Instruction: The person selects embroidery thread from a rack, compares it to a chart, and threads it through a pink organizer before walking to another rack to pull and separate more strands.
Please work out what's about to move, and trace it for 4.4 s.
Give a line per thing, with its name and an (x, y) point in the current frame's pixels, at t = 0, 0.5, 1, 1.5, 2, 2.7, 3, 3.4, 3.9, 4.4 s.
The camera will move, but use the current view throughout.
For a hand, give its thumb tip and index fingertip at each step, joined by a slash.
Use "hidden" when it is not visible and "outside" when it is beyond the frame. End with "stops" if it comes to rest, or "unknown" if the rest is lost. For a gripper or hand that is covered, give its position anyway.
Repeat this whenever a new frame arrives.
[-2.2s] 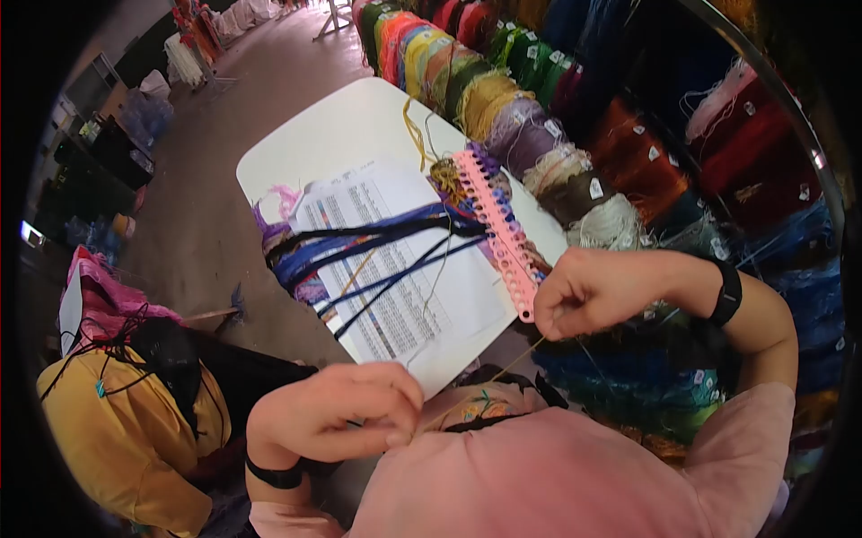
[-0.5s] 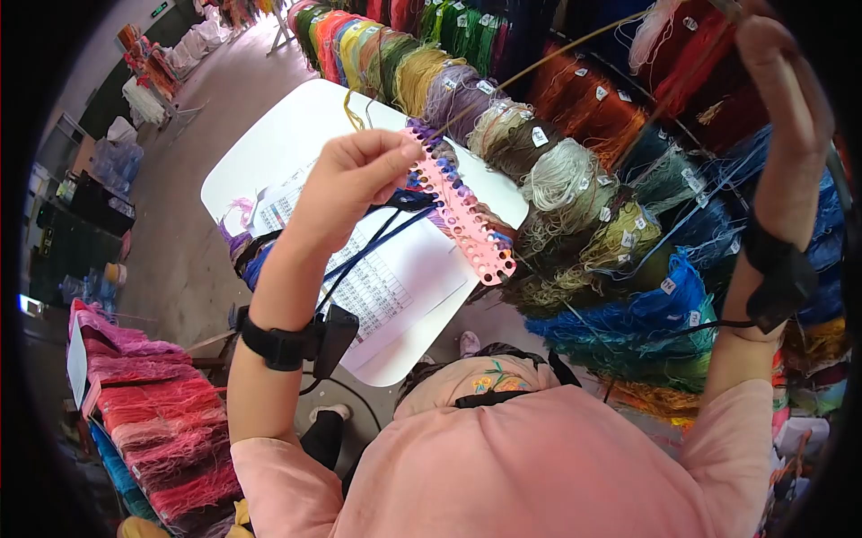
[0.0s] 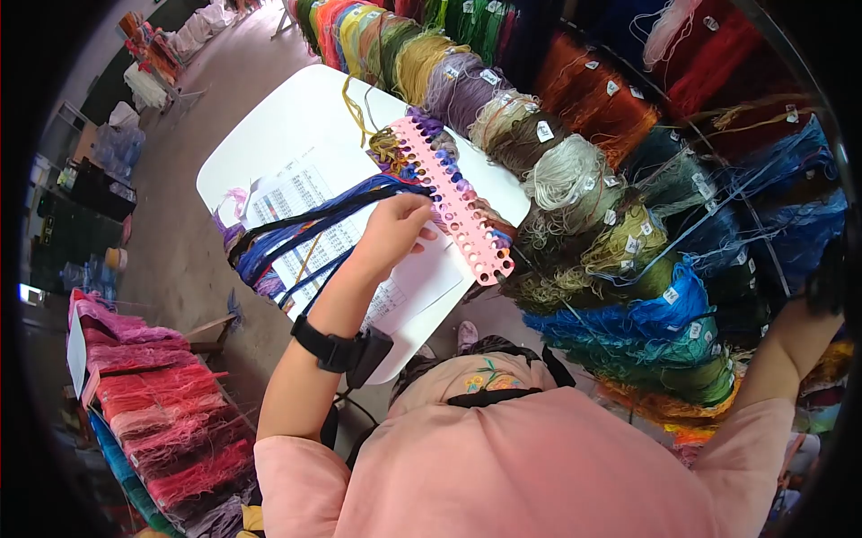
olive thread strand: (438, 206) (448, 209) (445, 207) (442, 207) (442, 211) (439, 216) (462, 209) (309, 265) (370, 260) (370, 260)
left hand: (433, 206)/(437, 209) (440, 219)/(447, 220) (435, 204)/(443, 209) (437, 204)/(442, 211) (432, 211)/(439, 215) (424, 205)/(428, 209) (452, 218)/(459, 215) (173, 320)/(178, 323) (338, 365)/(339, 345) (372, 372)/(365, 350)

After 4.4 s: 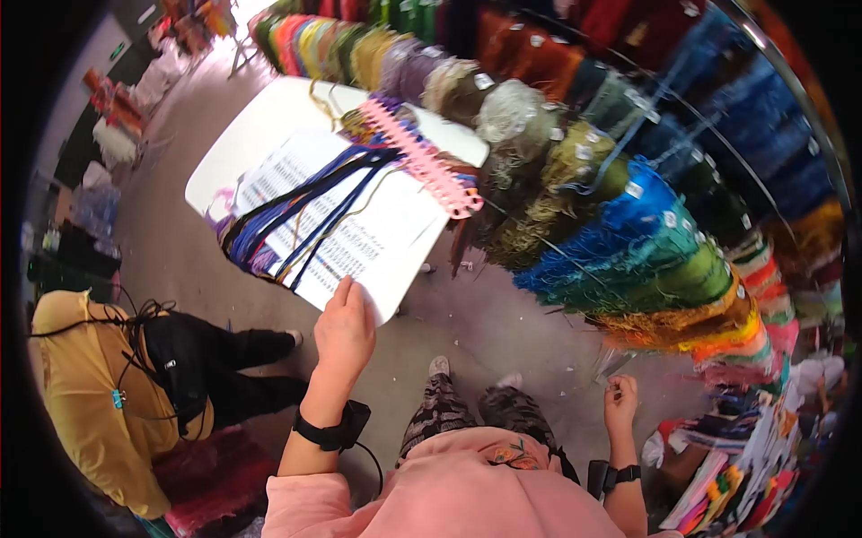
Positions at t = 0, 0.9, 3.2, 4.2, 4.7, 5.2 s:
left hand: (367, 310)/(358, 288) (711, 419)/(720, 410) (784, 206)/(779, 206) unknown
right hand: (608, 392)/(611, 382) (699, 476)/(701, 473) (765, 154)/(764, 154) (705, 100)/(704, 102) (705, 99)/(704, 101) (714, 99)/(715, 101)

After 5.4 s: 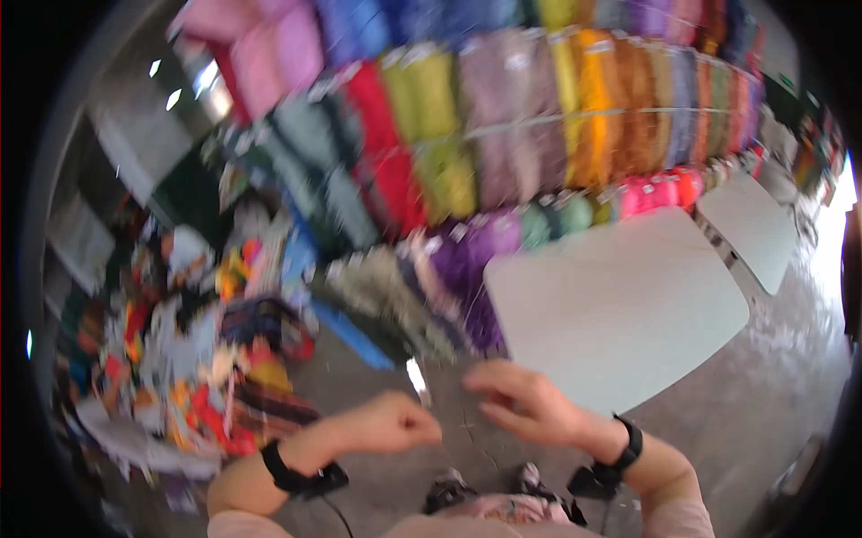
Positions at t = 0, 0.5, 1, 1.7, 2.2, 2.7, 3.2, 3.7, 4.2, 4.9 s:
golden brown thread strand: (461, 425) (187, 398) (185, 325) (248, 223) (286, 180) (357, 140) (437, 109) (518, 88) (569, 105) (572, 104)
left hand: (436, 440)/(434, 436) (194, 426)/(201, 429) (218, 378)/(221, 381) (245, 269)/(247, 270) (284, 183)/(288, 183) (358, 140)/(359, 141) (437, 109)/(437, 112) (507, 86)/(510, 90) (564, 104)/(566, 107) (571, 103)/(570, 104)
right hand: (489, 406)/(474, 382) (183, 382)/(185, 384) (147, 285)/(148, 290) (230, 190)/(230, 191) (285, 179)/(286, 177) (356, 140)/(359, 140) (436, 108)/(437, 109) (522, 91)/(522, 92) (571, 105)/(571, 107) (573, 105)/(572, 106)

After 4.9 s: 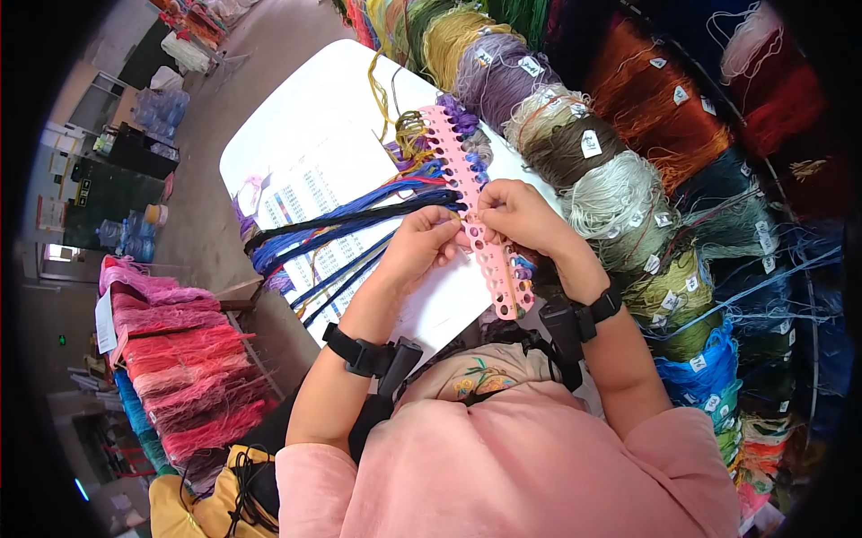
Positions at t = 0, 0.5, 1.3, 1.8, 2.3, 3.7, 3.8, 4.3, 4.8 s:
pink thread organizer with threads: (474, 211) (473, 210) (471, 211) (469, 212) (469, 214) (472, 214) (470, 215) (462, 214) (454, 209)
golden brown thread strand: (467, 218) (469, 218) (473, 220) (473, 220) (457, 237) (461, 230) (450, 232) (424, 234) (362, 235)
left hand: (458, 222)/(459, 224) (463, 223)/(466, 231) (459, 221)/(465, 230) (459, 223)/(466, 230) (433, 234)/(444, 239) (450, 230)/(458, 232) (418, 232)/(429, 231) (352, 242)/(360, 247) (269, 339)/(265, 322)
right hand: (484, 216)/(487, 220) (481, 214)/(484, 215) (477, 216)/(481, 217) (473, 216)/(478, 218) (484, 228)/(491, 228) (478, 227)/(480, 223) (483, 231)/(485, 224) (471, 256)/(472, 231) (463, 257)/(460, 234)

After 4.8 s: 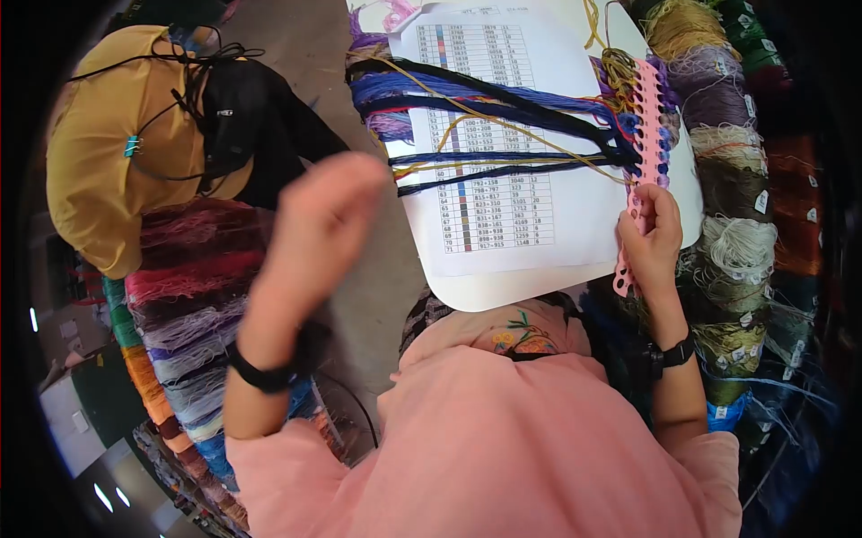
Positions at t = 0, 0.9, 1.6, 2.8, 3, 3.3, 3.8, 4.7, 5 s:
pink thread organizer with threads: (644, 168) (646, 170) (646, 168) (654, 369) (598, 514) outside outside outside outside
printed paper color chart: (498, 145) (498, 145) (498, 145) (534, 218) (596, 441) (565, 527) outside (666, 517) (672, 518)
left hand: (371, 198)/(381, 171) (456, 281)/(481, 247) (456, 279)/(477, 247) (422, 245)/(454, 215) (515, 513)/(553, 467) outside outside (662, 524)/(663, 520) (657, 526)/(663, 524)
right hand: (631, 217)/(641, 195) (628, 212)/(633, 198) (627, 212)/(632, 196) (609, 485)/(635, 468) outside outside outside outside outside

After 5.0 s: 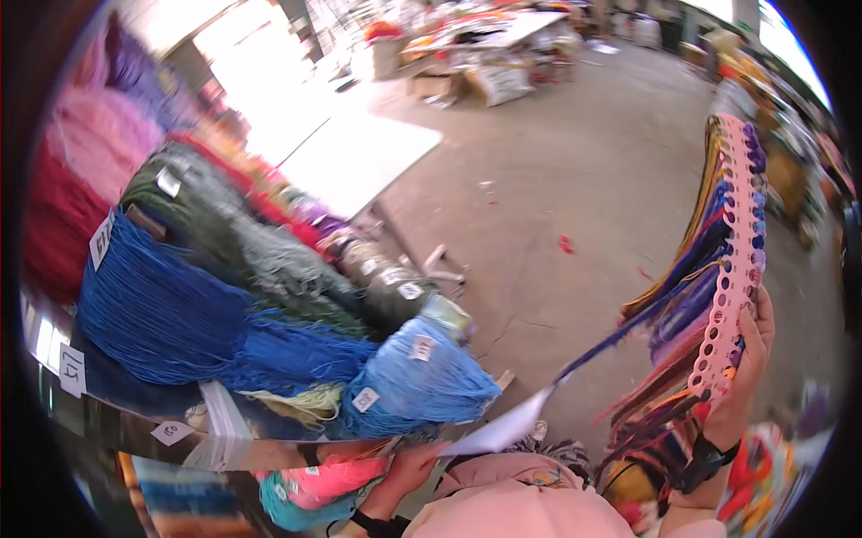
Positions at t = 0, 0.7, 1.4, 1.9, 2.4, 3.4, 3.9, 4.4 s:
pink thread organizer with threads: (734, 256) (555, 151) (548, 106) (453, 138) (357, 182) (344, 177) stops
printed paper color chart: (501, 428) (584, 396) (505, 253) (379, 215) (377, 220) (366, 227) stops
blue thread strand: hidden hidden hidden hidden hidden (180, 151) (163, 163) (165, 161)
left hand: (438, 456)/(447, 444) (572, 411)/(571, 410) (490, 279)/(485, 276) (375, 247)/(374, 245) (380, 244)/(377, 253) (187, 160)/(183, 162) (159, 172)/(152, 176) (175, 162)/(170, 166)
right hand: (748, 305)/(750, 276) (586, 150)/(572, 146) (564, 107)/(557, 100) (448, 43)/(443, 40) (368, 172)/(360, 176) (181, 148)/(174, 139) (166, 148)/(163, 150) (160, 154)/(154, 160)

